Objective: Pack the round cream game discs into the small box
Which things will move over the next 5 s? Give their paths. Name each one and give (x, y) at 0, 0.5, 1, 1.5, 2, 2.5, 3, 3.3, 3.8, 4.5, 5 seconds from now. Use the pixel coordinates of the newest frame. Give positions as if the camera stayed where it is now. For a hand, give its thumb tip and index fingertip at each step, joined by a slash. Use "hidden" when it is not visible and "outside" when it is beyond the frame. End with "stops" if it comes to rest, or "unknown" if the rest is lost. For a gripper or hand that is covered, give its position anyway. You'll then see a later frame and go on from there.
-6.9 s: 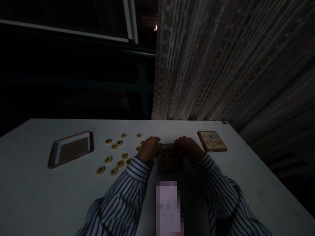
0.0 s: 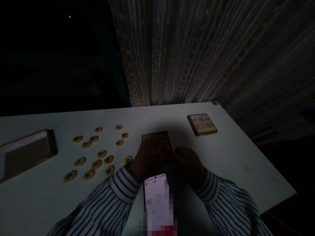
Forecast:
left hand: (165, 152)/(168, 146) (166, 152)/(169, 147) (166, 152)/(169, 145) (163, 145)/(165, 138) (162, 142)/(164, 135) (163, 142)/(165, 135) (163, 142)/(165, 135) (162, 141)/(165, 135) (162, 145)/(165, 137) (164, 147)/(167, 141) (164, 147)/(166, 141)
right hand: (173, 159)/(168, 148) (173, 159)/(169, 149) (173, 158)/(169, 149) (172, 153)/(168, 144) (168, 145)/(166, 136) (167, 144)/(166, 135) (167, 145)/(166, 136) (167, 145)/(166, 136) (170, 147)/(167, 140) (169, 149)/(167, 142) (169, 149)/(167, 143)

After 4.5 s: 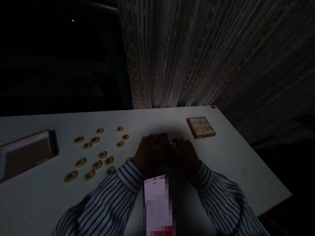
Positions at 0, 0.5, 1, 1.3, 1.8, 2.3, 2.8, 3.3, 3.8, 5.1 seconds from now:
left hand: (164, 149)/(167, 143) (163, 148)/(166, 143) (164, 151)/(167, 144) (164, 153)/(165, 148) (165, 153)/(166, 149) (166, 155)/(169, 150) (166, 158)/(169, 152) (167, 158)/(170, 153) (143, 168)/(145, 156) (144, 165)/(148, 158)
right hand: (169, 151)/(167, 144) (169, 151)/(167, 145) (172, 154)/(168, 149) (172, 155)/(167, 149) (172, 156)/(168, 150) (174, 156)/(170, 153) (174, 160)/(169, 156) (174, 160)/(169, 156) (175, 160)/(172, 154) (172, 158)/(168, 155)

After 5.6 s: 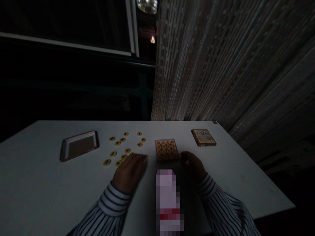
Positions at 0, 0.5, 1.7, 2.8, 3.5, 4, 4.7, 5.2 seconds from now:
round cream game disc: (129, 175) (129, 175) (129, 175) (130, 177) (129, 175) (142, 165) (161, 156) (168, 152)
left hand: (144, 164)/(145, 157) (121, 170)/(121, 166) (119, 170)/(120, 167) (131, 181)/(130, 172) (132, 175)/(132, 169) (146, 168)/(142, 163) (163, 158)/(161, 156) (168, 153)/(169, 153)
right hand: (182, 160)/(180, 156) (179, 163)/(178, 162) (179, 167)/(177, 166) (146, 176)/(143, 173) (158, 166)/(154, 163) (167, 160)/(163, 159) (173, 157)/(169, 155) (173, 158)/(170, 152)

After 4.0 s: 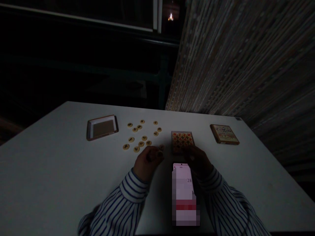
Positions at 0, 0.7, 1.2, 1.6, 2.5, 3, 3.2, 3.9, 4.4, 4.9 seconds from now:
round cream game disc: (160, 154) (179, 148) (186, 145) hidden hidden hidden hidden hidden hidden hidden
left hand: (163, 158)/(159, 152) (182, 151)/(178, 148) (187, 146)/(187, 146) (187, 147)/(189, 146) (173, 147)/(173, 142) stops
right hand: (184, 153)/(181, 151) (192, 151)/(188, 148) (192, 151)/(188, 145) (189, 153)/(187, 146) (196, 149)/(196, 144) (194, 150)/(194, 145) (194, 150)/(194, 146) stops

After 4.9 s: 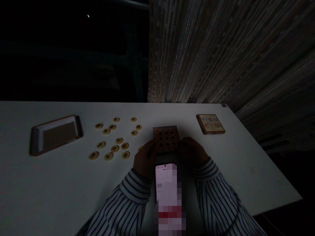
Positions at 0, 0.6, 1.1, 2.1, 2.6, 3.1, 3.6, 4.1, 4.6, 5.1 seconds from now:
round cream game disc: (140, 149) (140, 149) (140, 149) hidden hidden hidden (142, 150) (154, 151) hidden hidden
left hand: (155, 148)/(157, 141) (155, 148)/(157, 141) (155, 148)/(157, 141) (141, 153)/(141, 143) (141, 153)/(142, 145) (142, 152)/(143, 145) (144, 152)/(142, 144) (155, 155)/(155, 147) (170, 153)/(172, 151) (166, 154)/(166, 148)
right hand: (179, 148)/(178, 144) (179, 148)/(178, 144) (179, 148)/(178, 144) (181, 145)/(179, 141) (165, 153)/(163, 146) (167, 153)/(164, 147) (173, 151)/(170, 146) (176, 151)/(171, 148) (174, 150)/(170, 147) (173, 150)/(170, 148)

